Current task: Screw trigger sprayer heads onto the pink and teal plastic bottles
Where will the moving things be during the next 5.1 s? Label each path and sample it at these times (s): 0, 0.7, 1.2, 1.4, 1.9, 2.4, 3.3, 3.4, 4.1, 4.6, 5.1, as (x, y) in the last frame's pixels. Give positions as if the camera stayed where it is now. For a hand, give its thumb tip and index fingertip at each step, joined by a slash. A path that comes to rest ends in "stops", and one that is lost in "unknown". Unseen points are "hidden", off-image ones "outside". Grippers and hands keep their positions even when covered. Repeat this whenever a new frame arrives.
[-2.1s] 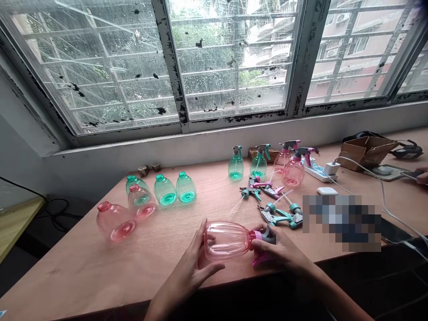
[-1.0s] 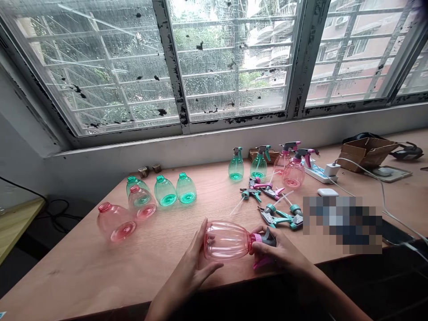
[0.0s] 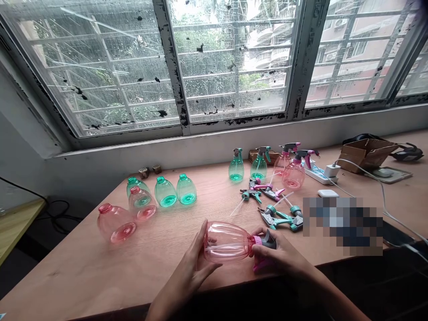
pink spray bottle with pink and grey trigger head: (233, 242) (233, 245) (232, 245) (231, 247) (234, 250) (235, 247) (218, 187) (221, 180) (223, 170) stops
teal plastic bottle: (187, 190) (187, 190) (187, 190) (187, 190) (187, 190) (187, 190) (187, 190) (187, 190) (187, 190) (187, 190) (197, 197)
left hand: (218, 261)/(205, 221) (220, 267)/(205, 222) (220, 272)/(205, 223) (219, 267)/(209, 225) (223, 272)/(214, 229) (223, 272)/(213, 227) (225, 199)/(212, 189) (230, 190)/(215, 181) (226, 180)/(221, 173) (197, 177)/(188, 167) (208, 192)/(195, 175)
right hand: (252, 247)/(253, 243) (251, 251)/(252, 246) (251, 251)/(249, 241) (254, 246)/(248, 239) (255, 232)/(245, 234) (283, 214)/(249, 233) (254, 246)/(245, 247) stops

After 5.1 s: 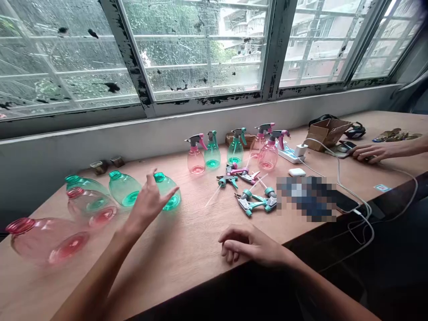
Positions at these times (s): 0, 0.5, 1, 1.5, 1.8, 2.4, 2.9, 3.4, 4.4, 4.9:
teal plastic bottle: (167, 193) (189, 245) (189, 241) (183, 237) (194, 236) (201, 239) (201, 242) (207, 245) stops
teal and grey trigger sprayer head: (245, 202) (245, 202) (245, 205) (292, 207) (271, 212) (242, 224) (244, 228) (248, 233) stops
left hand: (177, 187)/(159, 168) (199, 258)/(168, 228) (194, 257)/(166, 225) (186, 255)/(163, 228) (187, 258)/(174, 228) (189, 264)/(182, 230) (190, 267)/(176, 228) (194, 278)/(177, 231) stops
right hand: (225, 244)/(221, 246) (224, 247)/(218, 248) (238, 211)/(240, 193) (306, 202)/(280, 196) (281, 201)/(258, 202) (238, 231)/(228, 216) (237, 234)/(229, 227) (240, 231)/(230, 228) (233, 243)/(232, 231) (233, 244)/(231, 233)

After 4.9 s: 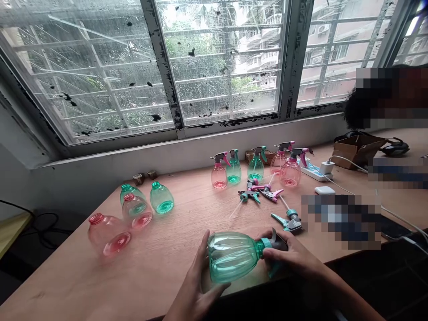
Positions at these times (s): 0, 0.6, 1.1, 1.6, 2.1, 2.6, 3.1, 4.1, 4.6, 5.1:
teal plastic bottle: (233, 256) (233, 245) (232, 247) (233, 249) (233, 250) (233, 251) stops
left hand: (226, 279)/(207, 232) (230, 273)/(208, 225) (230, 275)/(205, 226) (232, 280)/(208, 226) (232, 279)/(206, 226) (231, 283)/(205, 227) (231, 288)/(203, 229) (228, 283)/(209, 230) stops

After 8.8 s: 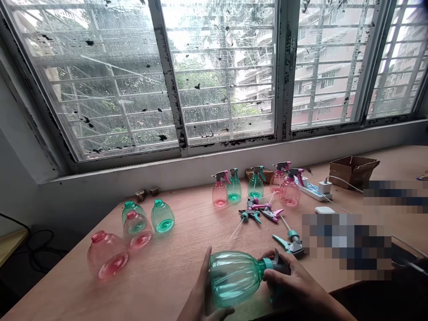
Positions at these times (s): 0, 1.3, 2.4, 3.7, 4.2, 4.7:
left hand: (231, 310)/(207, 248) (230, 310)/(208, 250) (233, 319)/(206, 250) (229, 308)/(208, 250) (230, 308)/(208, 248) (232, 311)/(208, 248)

